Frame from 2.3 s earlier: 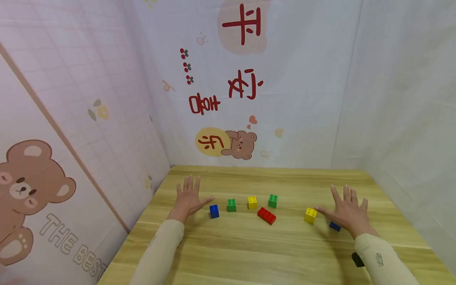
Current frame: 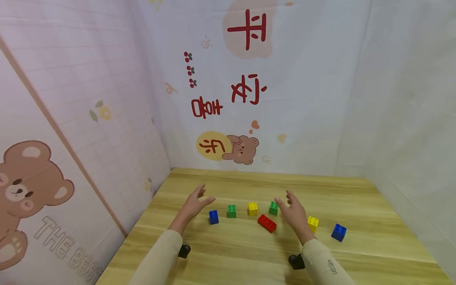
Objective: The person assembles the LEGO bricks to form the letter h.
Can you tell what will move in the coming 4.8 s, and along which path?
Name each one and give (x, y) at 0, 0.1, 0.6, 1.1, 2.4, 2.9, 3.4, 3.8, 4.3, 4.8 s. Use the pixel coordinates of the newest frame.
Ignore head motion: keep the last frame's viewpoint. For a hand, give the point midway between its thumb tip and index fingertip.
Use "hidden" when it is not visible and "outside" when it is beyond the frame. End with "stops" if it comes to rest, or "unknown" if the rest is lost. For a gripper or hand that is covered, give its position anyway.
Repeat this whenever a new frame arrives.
blue square brick: (214, 217) (214, 217) (214, 217) (214, 217) (213, 215) (213, 208) (219, 205) (224, 207) stops
green square brick: (232, 211) (232, 211) (232, 211) (232, 211) (227, 214) (226, 214) (226, 215) (225, 216) stops
left hand: (209, 191) (210, 193) (208, 202) (210, 212) (211, 217) (212, 208) (218, 204) (223, 206) (224, 208) (226, 208)
right hand: (283, 195) (279, 196) (254, 202) (236, 210) (229, 216) stops

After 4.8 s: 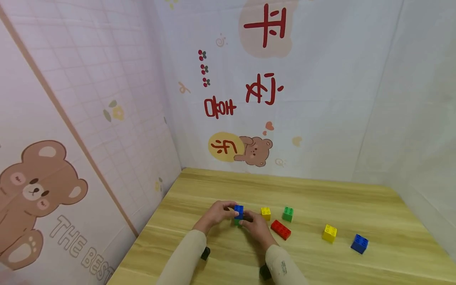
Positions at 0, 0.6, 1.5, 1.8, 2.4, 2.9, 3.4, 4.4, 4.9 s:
left hand: (238, 212) (238, 211) (234, 205) (236, 201) (242, 192) (254, 188) (273, 192) (315, 210) (326, 223)
right hand: (240, 219) (241, 219) (246, 218) (259, 214) (291, 210) (318, 211) (339, 212) (374, 230) (369, 238)

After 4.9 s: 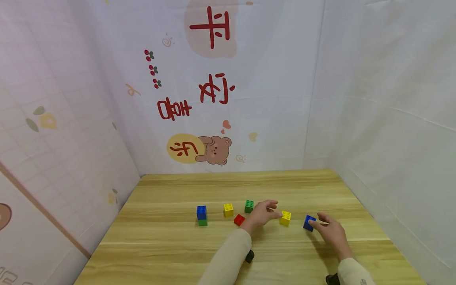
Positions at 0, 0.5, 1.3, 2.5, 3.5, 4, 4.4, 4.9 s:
blue square brick: (309, 223) (309, 222) (302, 215) (285, 212) stops
left hand: (281, 210) (284, 215) (284, 220) (284, 221) (284, 221) (282, 219) (277, 213) (273, 205)
right hand: (316, 219) (313, 222) (306, 214) (287, 212) (288, 212) (293, 212) (298, 206) (296, 199)

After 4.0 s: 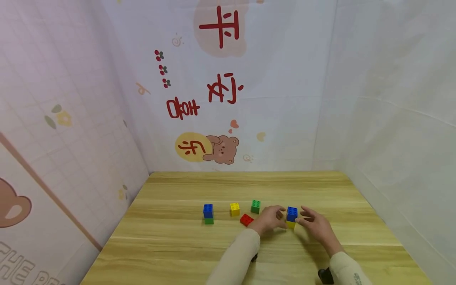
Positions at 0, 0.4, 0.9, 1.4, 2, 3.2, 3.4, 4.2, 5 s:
left hand: (289, 221) (283, 215) (279, 206) (268, 195) (236, 180) (203, 205) (204, 207) (205, 213) (206, 212)
right hand: (300, 214) (305, 208) (303, 201) (290, 195) (263, 200) (256, 221) (254, 222) (254, 229) (255, 227)

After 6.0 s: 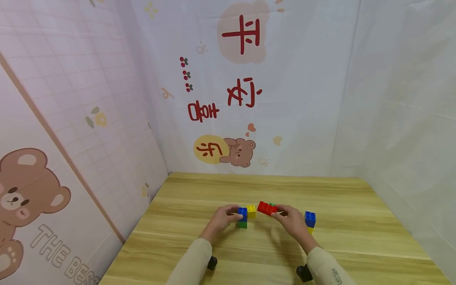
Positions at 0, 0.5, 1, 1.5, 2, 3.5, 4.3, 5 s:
blue square brick: (243, 215) (255, 215) (265, 216) (278, 215) (289, 214) (295, 217) stops
green square brick: (242, 225) (254, 225) (265, 226) (276, 225) (287, 224) (294, 224) stops
long red brick: (267, 209) (276, 202) (288, 199) (301, 198) (306, 201) (301, 208) stops
left hand: (241, 214) (254, 216) (266, 216) (278, 214) (289, 213) (296, 211) stops
right hand: (274, 212) (284, 205) (297, 202) (310, 201) (315, 204) (309, 211) stops

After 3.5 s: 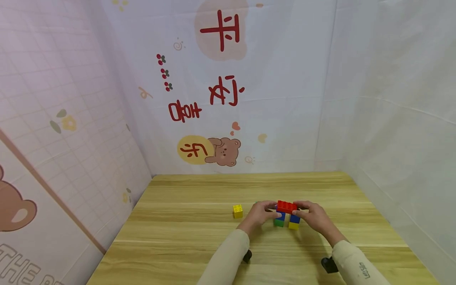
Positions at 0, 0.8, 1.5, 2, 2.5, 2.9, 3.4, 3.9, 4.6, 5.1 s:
blue square brick: (281, 216) (280, 217) (279, 218) (270, 220) (255, 224) (247, 226) stops
green square brick: (279, 223) (280, 223) (278, 224) (269, 227) (255, 230) (247, 233) stops
blue square brick: (295, 219) (295, 219) (293, 219) (284, 221) (269, 224) (262, 225) stops
yellow square brick: (294, 226) (294, 226) (292, 227) (283, 229) (269, 231) (261, 233) stops
long red brick: (286, 207) (286, 208) (284, 209) (275, 211) (259, 215) (252, 217) stops
left hand: (281, 210) (281, 208) (280, 210) (271, 213) (255, 216) (246, 219) (245, 219) (237, 217) (230, 207) (234, 210)
right hand: (294, 210) (294, 211) (292, 211) (283, 213) (267, 216) (259, 218) (260, 217) (264, 219) stops

